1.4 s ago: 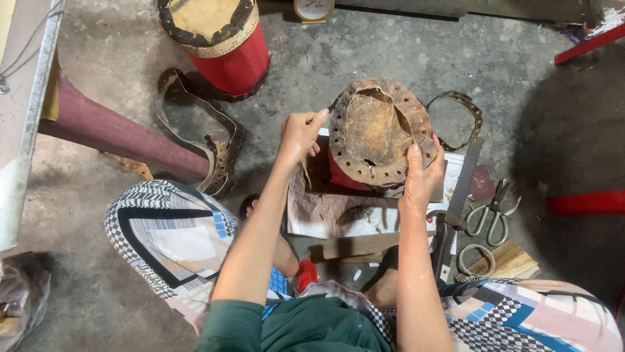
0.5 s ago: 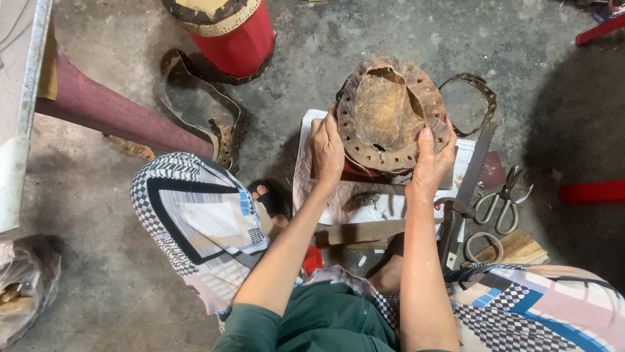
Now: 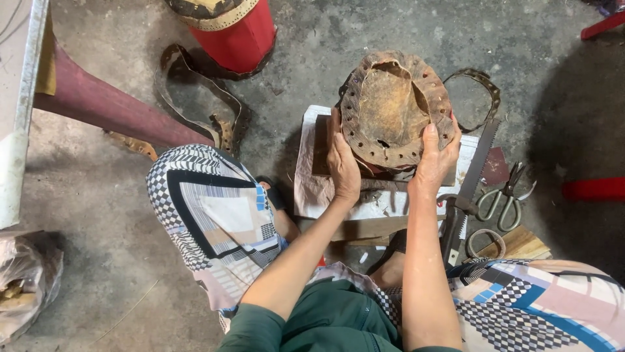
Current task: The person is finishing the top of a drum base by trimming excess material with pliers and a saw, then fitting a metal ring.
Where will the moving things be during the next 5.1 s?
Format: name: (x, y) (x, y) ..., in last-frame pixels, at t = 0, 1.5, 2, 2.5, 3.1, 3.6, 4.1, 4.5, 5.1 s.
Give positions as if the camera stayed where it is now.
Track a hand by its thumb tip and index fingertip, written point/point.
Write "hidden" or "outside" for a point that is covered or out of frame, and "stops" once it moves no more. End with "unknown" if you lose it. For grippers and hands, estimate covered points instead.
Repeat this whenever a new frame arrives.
red drum with hide top: (393, 117) (390, 115) (390, 116) (393, 116) (391, 113) (393, 115) (394, 104) (392, 100) (390, 115)
dark perforated leather band: (376, 170) hidden hidden hidden hidden (400, 162) (399, 121) (401, 120) (391, 155)
left hand: (337, 134)/(334, 111) (362, 159)/(361, 137) (364, 159)/(376, 142) (366, 160)/(379, 144) (369, 162)/(378, 138) (370, 153)/(382, 143) (378, 114)/(384, 102) (378, 116)/(383, 105) (370, 152)/(380, 138)
right hand: (433, 122)/(454, 114) (427, 123)/(452, 112) (425, 122)/(450, 111) (426, 123)/(449, 114) (432, 128)/(448, 116) (471, 136)/(468, 121) (432, 134)/(458, 124) (390, 115)/(446, 97) (436, 150)/(451, 140)

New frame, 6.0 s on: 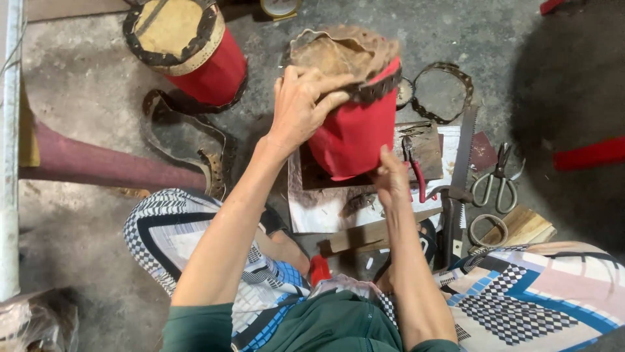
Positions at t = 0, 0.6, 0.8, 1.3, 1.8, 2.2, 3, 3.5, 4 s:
red drum with hide top: (352, 106) (371, 152) (370, 156) (371, 156) (363, 155) stops
dark perforated leather band: (371, 92) (324, 132) (326, 136) (325, 138) (316, 141) (317, 141) (317, 145) stops
left hand: (346, 99)/(352, 80) (322, 141)/(322, 142) (322, 147)/(324, 150) (321, 146)/(325, 155) (301, 138)/(318, 158) (306, 142)/(318, 159) (309, 145)/(317, 129) (324, 143)/(320, 124) (320, 145)/(321, 133)
right hand: (385, 141)/(381, 149) (408, 132)/(413, 141) (404, 138)/(408, 147) (326, 172)/(343, 126) (315, 176)/(329, 149) (317, 160)/(329, 156) (324, 156)/(329, 158) (322, 161)/(328, 161) (321, 160)/(322, 156)

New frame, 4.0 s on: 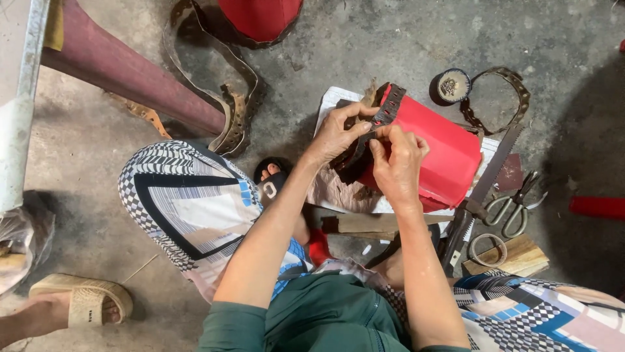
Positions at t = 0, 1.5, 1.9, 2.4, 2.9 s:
left hand: (375, 124)/(380, 111) (376, 145)/(383, 123) (372, 126)/(383, 116) (369, 152)/(364, 130) (371, 136)/(369, 123)
right hand: (371, 141)/(376, 137) (384, 132)/(396, 111) (375, 141)/(383, 112) stops

